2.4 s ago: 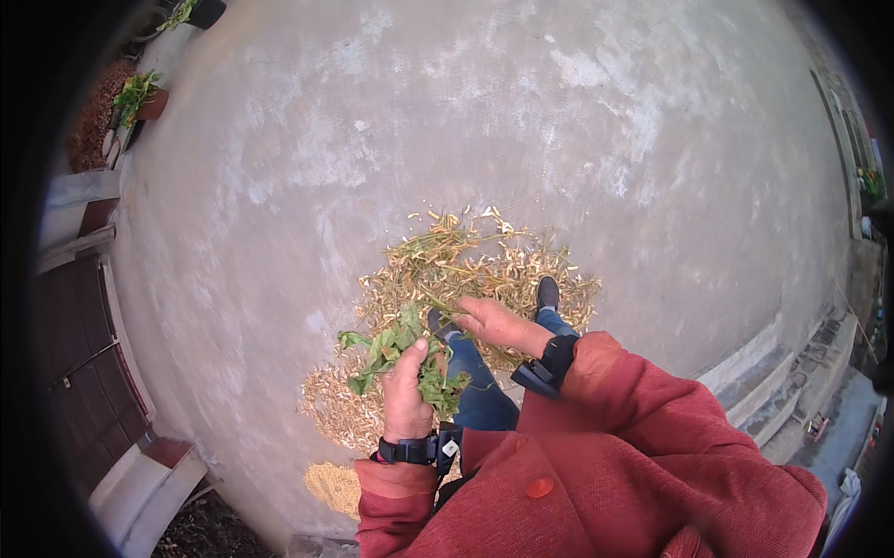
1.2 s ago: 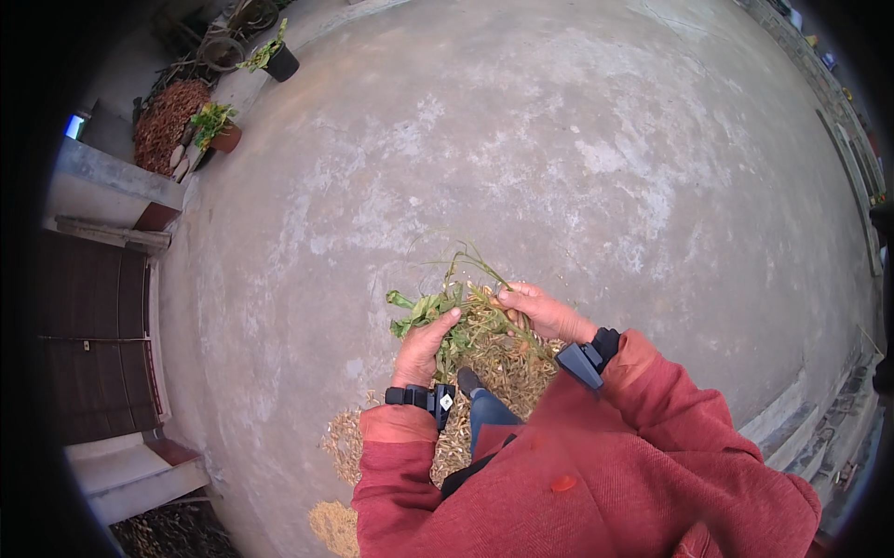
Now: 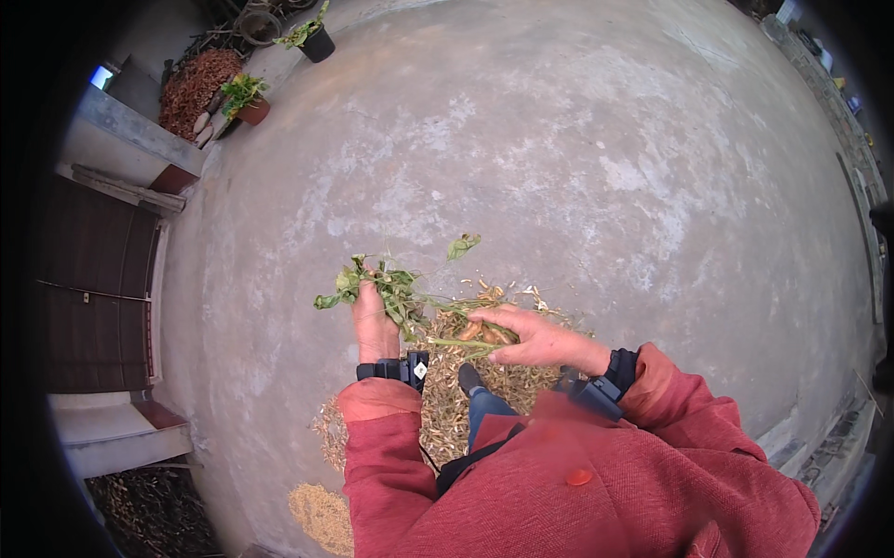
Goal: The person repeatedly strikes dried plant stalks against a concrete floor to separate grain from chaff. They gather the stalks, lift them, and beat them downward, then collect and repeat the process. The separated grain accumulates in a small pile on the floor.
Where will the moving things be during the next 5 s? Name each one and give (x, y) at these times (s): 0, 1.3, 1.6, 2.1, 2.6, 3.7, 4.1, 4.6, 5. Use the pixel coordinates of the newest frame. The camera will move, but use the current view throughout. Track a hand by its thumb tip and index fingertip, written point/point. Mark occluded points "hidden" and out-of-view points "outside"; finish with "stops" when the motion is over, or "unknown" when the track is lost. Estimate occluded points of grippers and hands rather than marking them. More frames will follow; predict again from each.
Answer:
leafy soybean stalk with pods: (433, 314) (485, 299) (493, 297) (500, 305) (481, 310) (481, 324) (497, 331) (503, 376) (446, 436)
left hand: (364, 271)/(370, 266) (346, 303)/(364, 291) (378, 303)/(394, 295) (489, 345)/(497, 335) (476, 341)/(479, 329) (495, 339)/(502, 342) (514, 349)/(523, 353) (518, 382)/(537, 388) (458, 436)/(476, 437)
right hand: (494, 356)/(473, 313) (524, 264)/(511, 273) (525, 249)/(513, 260) (504, 261)/(500, 266) (510, 289)/(506, 286) (499, 299)/(496, 307) (510, 311)/(505, 320) (503, 349)/(503, 354) (449, 412)/(436, 409)

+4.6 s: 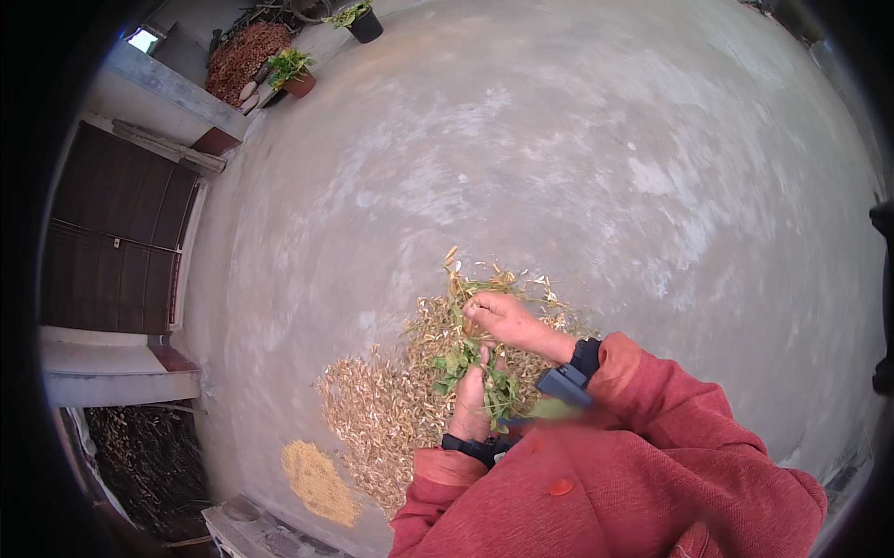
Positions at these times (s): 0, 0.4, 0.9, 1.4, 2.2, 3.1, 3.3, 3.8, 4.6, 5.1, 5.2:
leafy soybean stalk with pods: (464, 339) (408, 391) (365, 413) (380, 411) (381, 411) (377, 419) (378, 420) (375, 427) stops
left hand: (475, 346)/(496, 357) (417, 392)/(435, 397) (368, 416)/(381, 413) (391, 411)/(404, 409) (391, 410)/(412, 427) (385, 416)/(403, 421) (381, 423)/(394, 426) (386, 430)/(396, 428) stops
right hand: (467, 312)/(469, 319) (414, 369)/(404, 364) (381, 392)/(375, 385) (383, 396)/(386, 399) (380, 397)/(383, 398) (382, 398)/(373, 393) (392, 396)/(386, 398) (373, 410)/(368, 409) stops

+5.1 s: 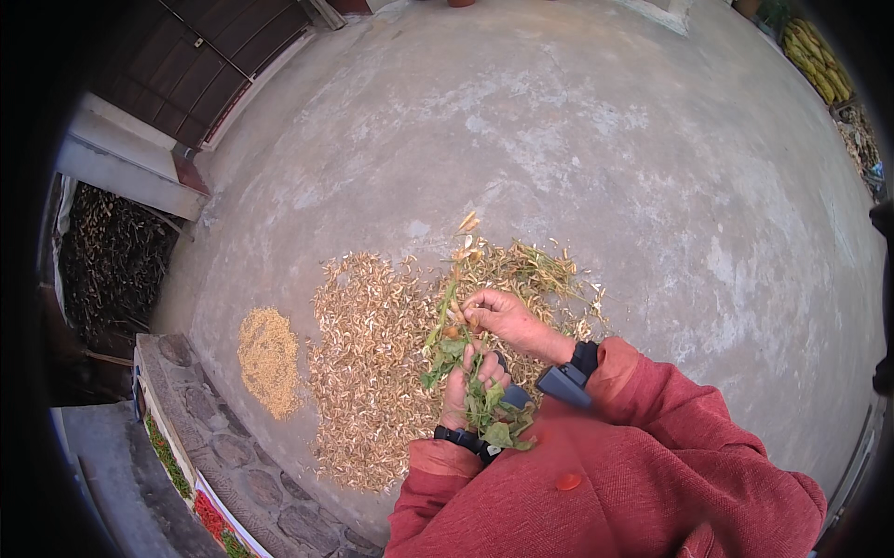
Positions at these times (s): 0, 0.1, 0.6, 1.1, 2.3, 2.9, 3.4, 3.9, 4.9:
leafy soybean stalk with pods: (454, 336) (456, 336) (476, 338) (462, 342) (449, 349) (449, 351) (447, 351) (447, 352) (467, 351)
left hand: (466, 345)/(482, 350) (468, 346)/(485, 352) (483, 356)/(494, 357) (474, 347)/(486, 349) (457, 352)/(473, 355) (456, 354)/(472, 358) (453, 355)/(468, 360) (455, 355)/(470, 359) (474, 360)/(488, 361)
right hand: (468, 313)/(465, 314) (468, 312)/(464, 312) (467, 321)/(455, 310) (473, 319)/(459, 313) (463, 329)/(455, 320) (455, 337)/(452, 330) (454, 336)/(457, 336) (457, 330)/(463, 330) (474, 338)/(469, 320)

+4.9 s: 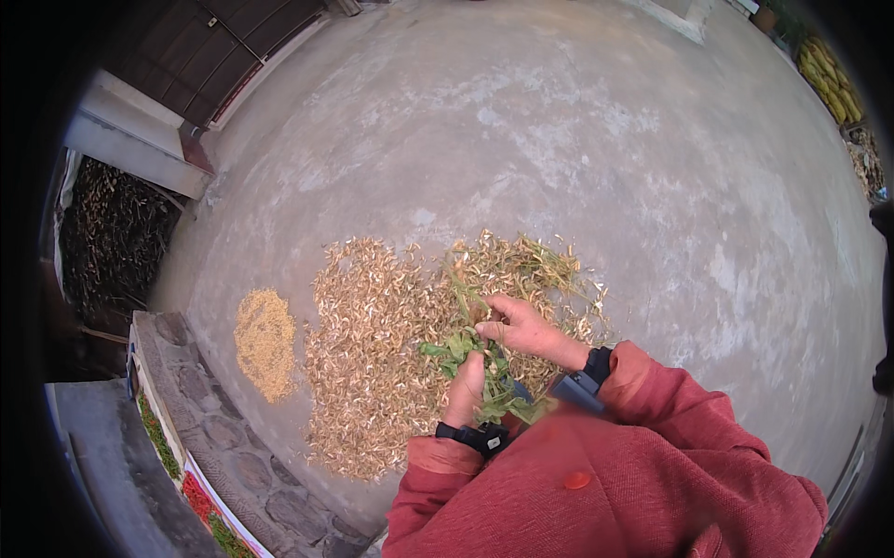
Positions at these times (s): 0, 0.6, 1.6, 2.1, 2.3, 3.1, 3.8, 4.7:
leafy soybean stalk with pods: (472, 339) (479, 317) (504, 316) (492, 328) (498, 323) (498, 326) (501, 314) (502, 327)
left hand: (479, 348)/(492, 351) (484, 354)/(479, 344) (500, 339)/(500, 323) (469, 324)/(479, 312) (494, 327)/(503, 322) (498, 327)/(503, 320) (501, 336)/(506, 322) (506, 336)/(511, 324)
right hand: (481, 326)/(477, 307) (499, 323)/(491, 317) (524, 309)/(515, 305) (532, 293)/(511, 298) (514, 301)/(489, 297) (513, 319)/(494, 322) (513, 308)/(513, 309) (522, 319)/(504, 325)

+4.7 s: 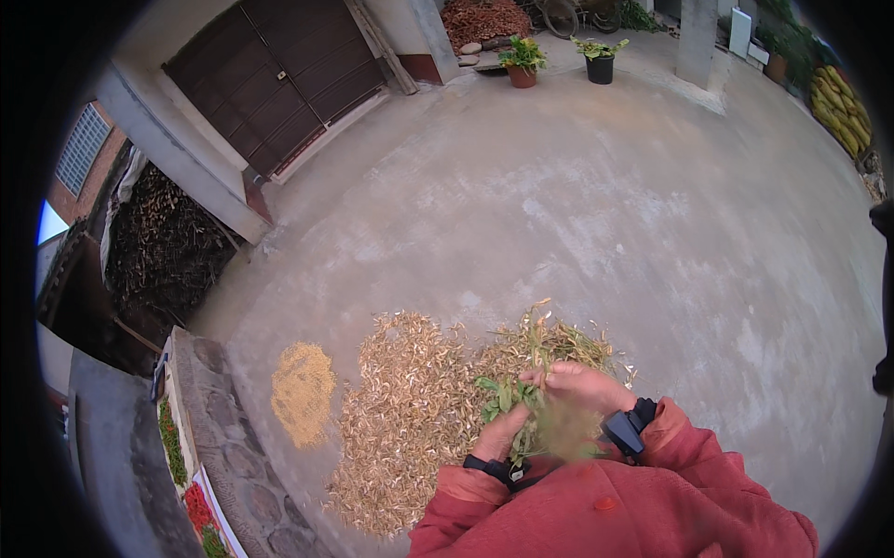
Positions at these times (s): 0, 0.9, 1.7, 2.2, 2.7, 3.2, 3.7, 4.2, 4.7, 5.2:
leafy soybean stalk with pods: (531, 386) (529, 382) (523, 380) (521, 381) (524, 396) (521, 372) (526, 374) (520, 370) (519, 368) (514, 366)
left hand: (534, 394)/(539, 387) (528, 398)/(530, 388) (518, 395)/(519, 376) (512, 384)/(516, 384) (532, 396)/(534, 400) (534, 384)/(540, 383) (536, 390)/(541, 386) (532, 388)/(536, 381) (526, 395)/(529, 387) (519, 389)/(519, 378)
right hand: (547, 378)/(533, 383) (537, 373)/(532, 384) (536, 376)/(533, 378) (543, 385)/(543, 382) (545, 409)/(544, 405) (541, 381)/(539, 386) (545, 385)/(541, 385) (540, 375)/(536, 380) stops

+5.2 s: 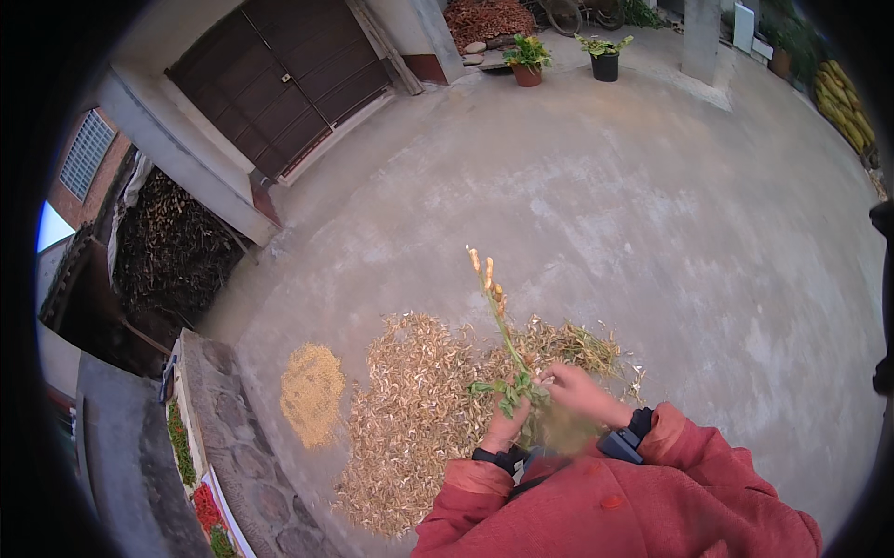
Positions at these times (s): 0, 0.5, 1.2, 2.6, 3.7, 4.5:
leafy soybean stalk with pods: (520, 370) (511, 379) (528, 380) (543, 376) (547, 374) (542, 363)
left hand: (525, 393)/(526, 382) (522, 394)/(523, 389) (539, 409)/(541, 402) (536, 419)/(550, 405) (554, 409)/(554, 405) (550, 407)/(549, 396)
right hand: (544, 383)/(542, 382) (552, 370)/(547, 363) (542, 367)/(543, 371) (537, 360)/(543, 353) (558, 348)/(555, 343) (548, 346)/(547, 346)

